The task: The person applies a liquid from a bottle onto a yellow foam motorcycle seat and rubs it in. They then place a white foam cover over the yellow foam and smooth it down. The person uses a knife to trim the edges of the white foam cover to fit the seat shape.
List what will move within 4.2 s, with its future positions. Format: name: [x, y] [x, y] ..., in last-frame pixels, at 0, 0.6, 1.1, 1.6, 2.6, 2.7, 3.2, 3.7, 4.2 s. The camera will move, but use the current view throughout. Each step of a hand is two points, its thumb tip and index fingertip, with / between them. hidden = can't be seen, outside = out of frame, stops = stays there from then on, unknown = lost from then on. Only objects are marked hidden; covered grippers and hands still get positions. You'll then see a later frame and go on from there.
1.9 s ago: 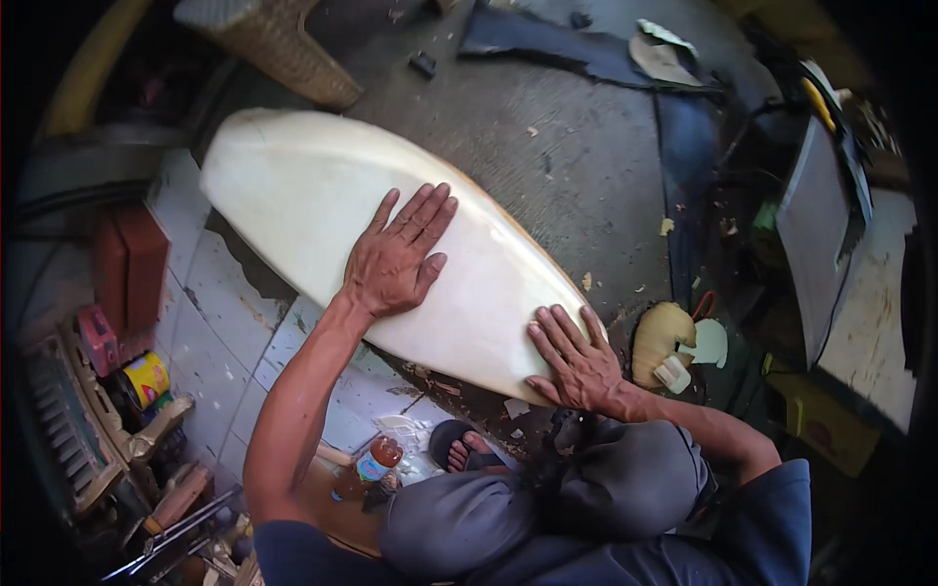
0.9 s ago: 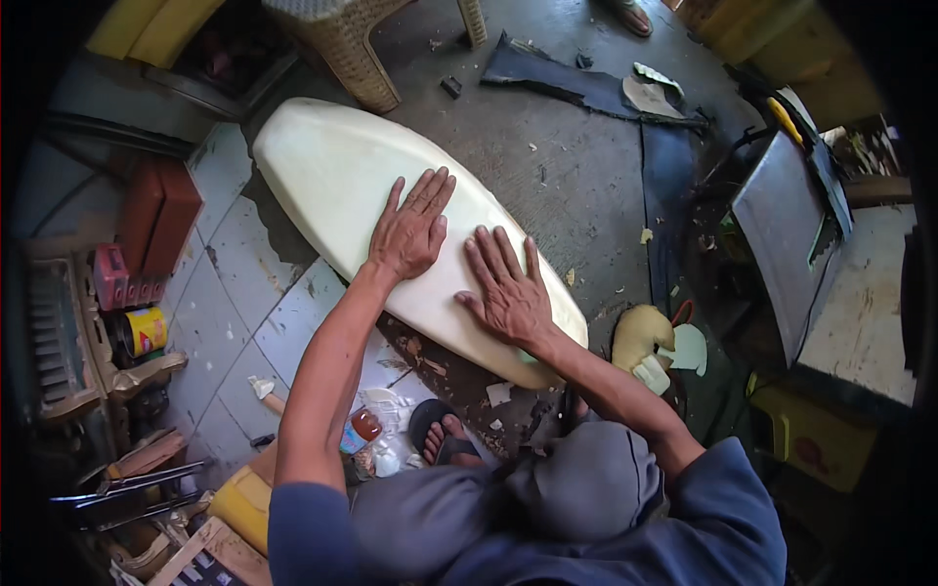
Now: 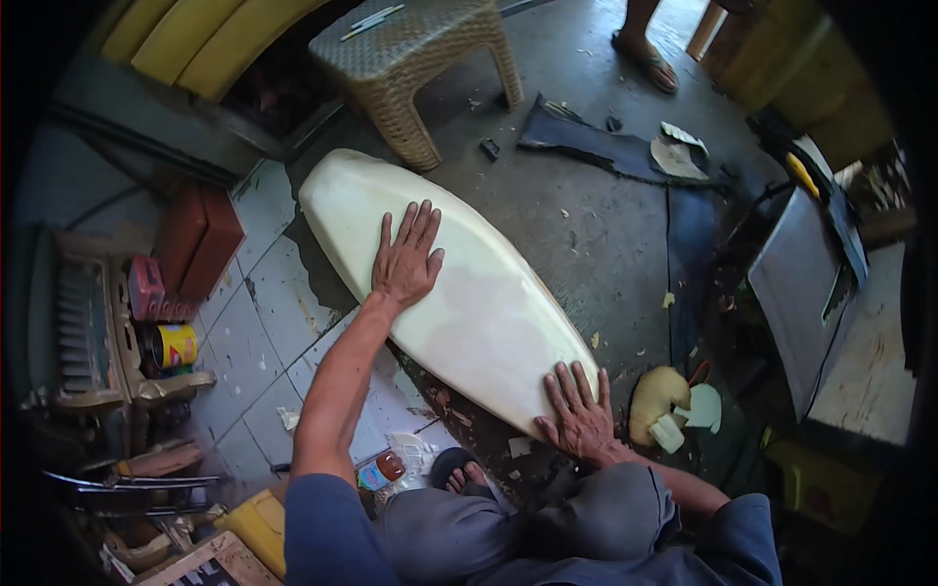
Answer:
motorcycle seat with white foam cover: [447, 290] [447, 290] [447, 290] [450, 293] [476, 308] [501, 297] [510, 296] [531, 263] [521, 232]
left hand: [441, 251]/[440, 209] [459, 266]/[458, 223] [461, 271]/[456, 229] [483, 303]/[471, 253] [487, 313]/[479, 268] [516, 320]/[520, 274] [529, 322]/[541, 277] [549, 269]/[544, 222] [547, 239]/[531, 189]
right hand: [541, 420]/[550, 377] [495, 381]/[501, 331] [542, 424]/[548, 379] [494, 299]/[518, 262] [580, 379]/[609, 341] [609, 340]/[632, 310] [644, 331]/[659, 309] [677, 254]/[682, 248] [668, 198]/[663, 198]

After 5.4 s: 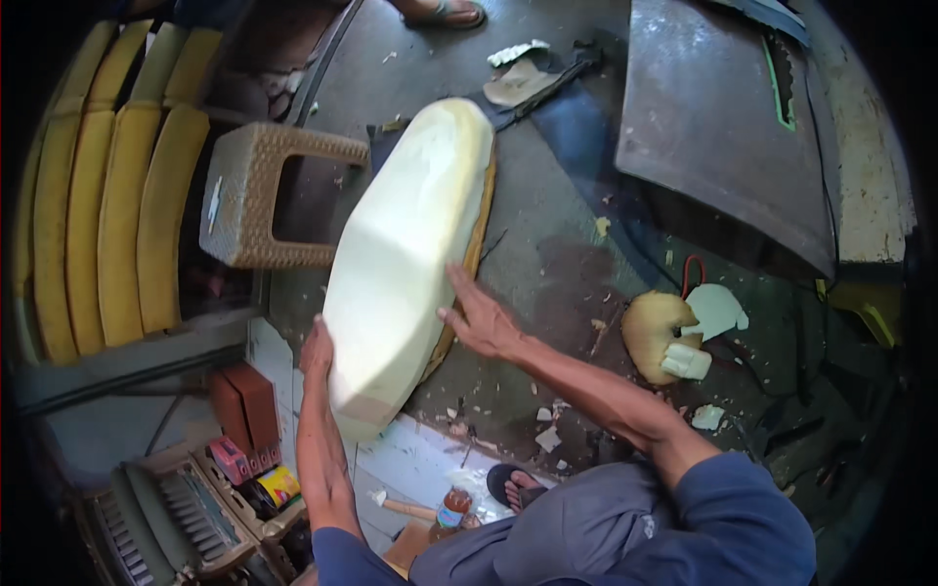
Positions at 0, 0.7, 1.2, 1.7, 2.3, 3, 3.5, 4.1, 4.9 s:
motorcycle seat with white foam cover: [409, 264] [463, 278] [454, 281] [455, 279] [441, 293] [455, 265] [448, 325] [446, 324] [454, 304]
left hand: [312, 318]/[311, 327] [412, 312]/[400, 295] [414, 322]/[398, 308] [439, 368]/[415, 345] [446, 345]/[413, 330] [526, 396]/[526, 372] [508, 431]/[505, 411] [526, 425]/[524, 387] [517, 424]/[507, 392]
right hand: [441, 297]/[456, 251] [481, 260]/[514, 208] [482, 262]/[509, 215] [523, 319]/[540, 262] [513, 449]/[470, 416] [550, 432]/[533, 413] [493, 417]/[469, 409] [486, 412]/[462, 402] [412, 473]/[363, 448]

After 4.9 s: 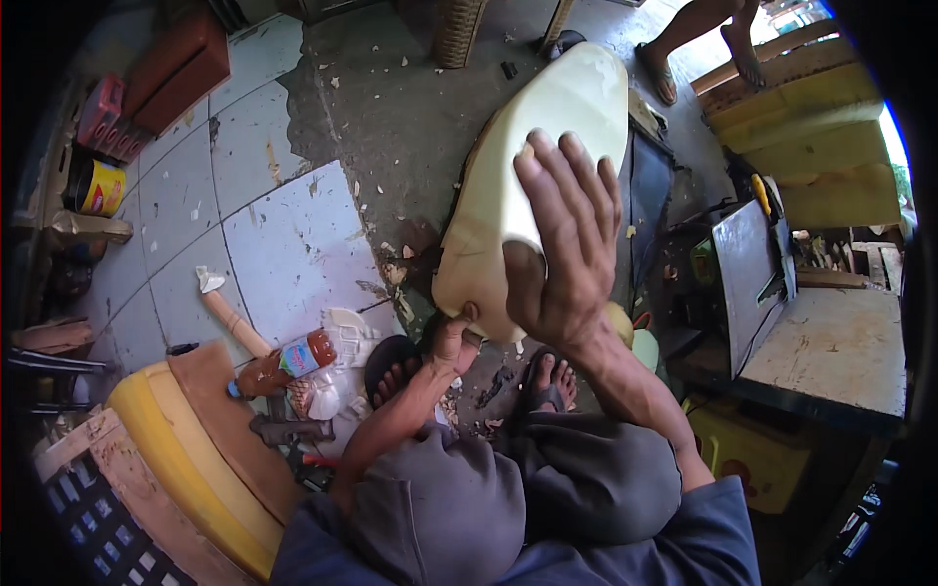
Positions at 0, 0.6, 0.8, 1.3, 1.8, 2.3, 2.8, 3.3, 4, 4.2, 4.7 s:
motorcycle seat with white foam cover: [531, 190] [528, 217] [513, 223] [526, 205] [535, 212] [543, 204] [546, 206] [552, 212] [549, 210] [544, 208] [543, 202]
left hand: [472, 318]/[468, 289] [407, 343]/[414, 323] [402, 346]/[405, 322] [390, 306]/[364, 285] [430, 234]/[436, 271] [470, 258]/[489, 269] [468, 262]/[491, 274] [467, 276]/[491, 282] [471, 287]/[493, 290] [473, 287]/[495, 290] [467, 272]/[482, 281]
right hand: [478, 252]/[491, 178] [499, 213]/[496, 174] [526, 138]/[535, 94] [560, 201]/[556, 182] [576, 248]/[564, 225] [595, 281]/[566, 279] [580, 288]/[554, 283] [581, 294]/[557, 281] [575, 302]/[552, 286] [575, 301]/[554, 285] [582, 298]/[551, 291]

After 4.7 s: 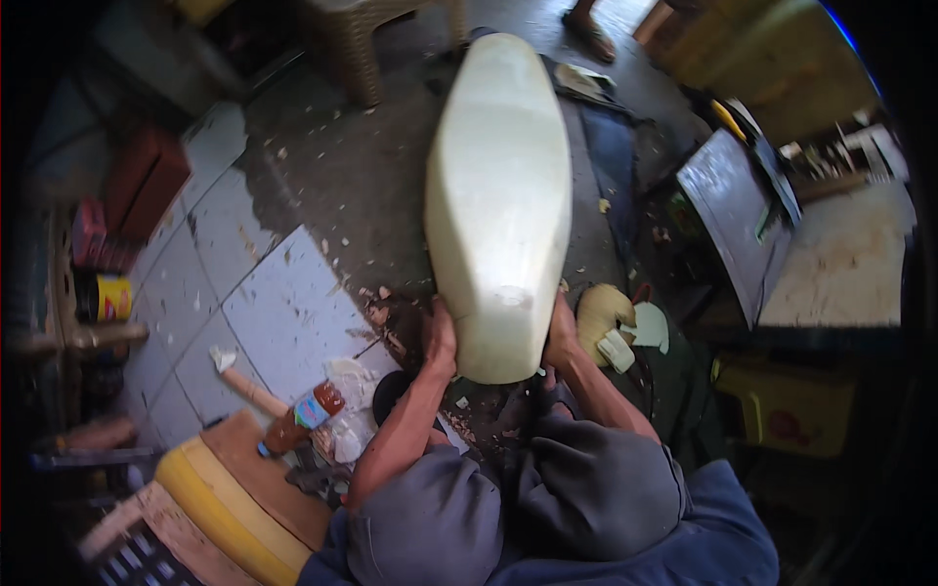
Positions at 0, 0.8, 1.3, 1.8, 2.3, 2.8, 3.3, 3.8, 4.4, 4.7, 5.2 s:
motorcycle seat with white foam cover: [498, 205] [499, 221] [415, 226] [418, 234] [386, 227] [392, 226] [390, 220] [376, 198] [385, 195] [414, 207] [401, 210]
long knife with pale handle: hidden hidden hidden hidden hidden hidden hidden [624, 476] [624, 476] [624, 497] [629, 496]
left hand: [444, 294]/[464, 298] [437, 256]/[466, 257] [368, 348]/[400, 333] [365, 366]/[392, 345] [314, 351]/[305, 341] [320, 346]/[309, 346] [299, 341]/[282, 343] [287, 325]/[260, 329] [293, 324]/[274, 320] [318, 335]/[303, 327] [269, 331]/[269, 327]
right hand: [565, 288]/[534, 289] [592, 250]/[562, 266] [437, 253]/[440, 233] [424, 288]/[404, 245] [404, 304]/[385, 274] [404, 310]/[392, 280] [420, 317]/[403, 286] [647, 409]/[655, 397] [636, 472]/[640, 469] [609, 526]/[635, 523] [605, 520]/[614, 519]

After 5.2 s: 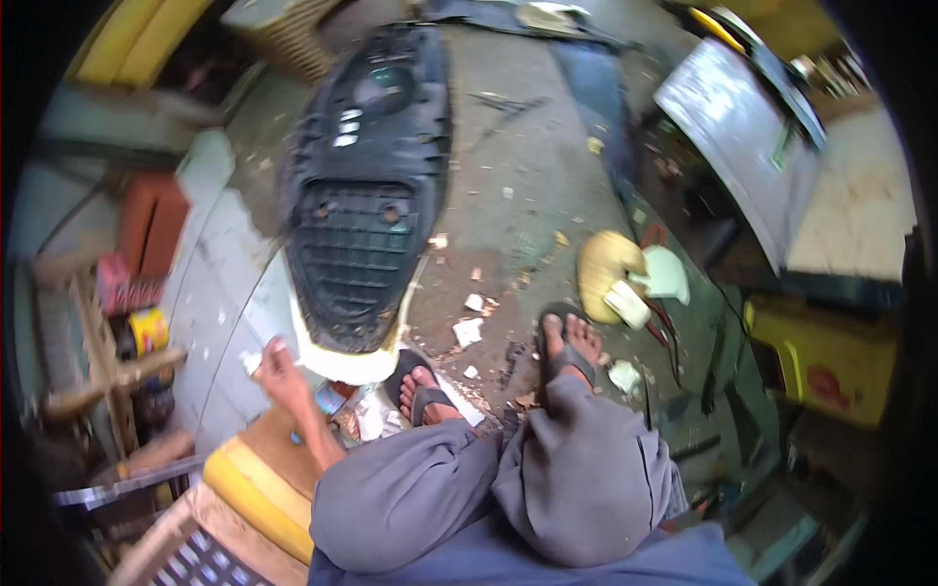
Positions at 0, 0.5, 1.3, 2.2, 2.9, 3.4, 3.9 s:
long knife with pale handle: [665, 449] [665, 450] hidden outside hidden outside outside
left hand: [274, 349]/[275, 344] [511, 521]/[559, 475] [605, 363]/[607, 333] outside outside [316, 413]/[318, 415] [326, 403]/[313, 404]
right hand: [649, 472]/[659, 470] [622, 489]/[630, 495] [773, 523]/[772, 522] outside outside outside outside

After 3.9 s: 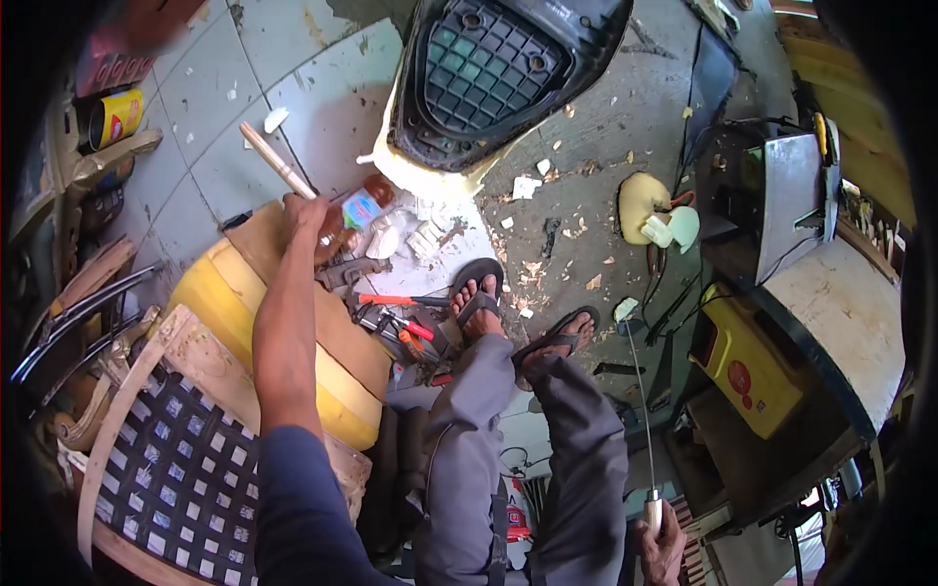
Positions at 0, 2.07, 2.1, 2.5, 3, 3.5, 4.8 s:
long knife with pale handle: [648, 447] hidden hidden [783, 578] [624, 557] [509, 509] [512, 496]
pale tan cylindrical stick: [281, 166] hidden hidden [866, 450] [880, 424] [875, 421] hidden
right hand: [642, 525]/[659, 498] outside unknown

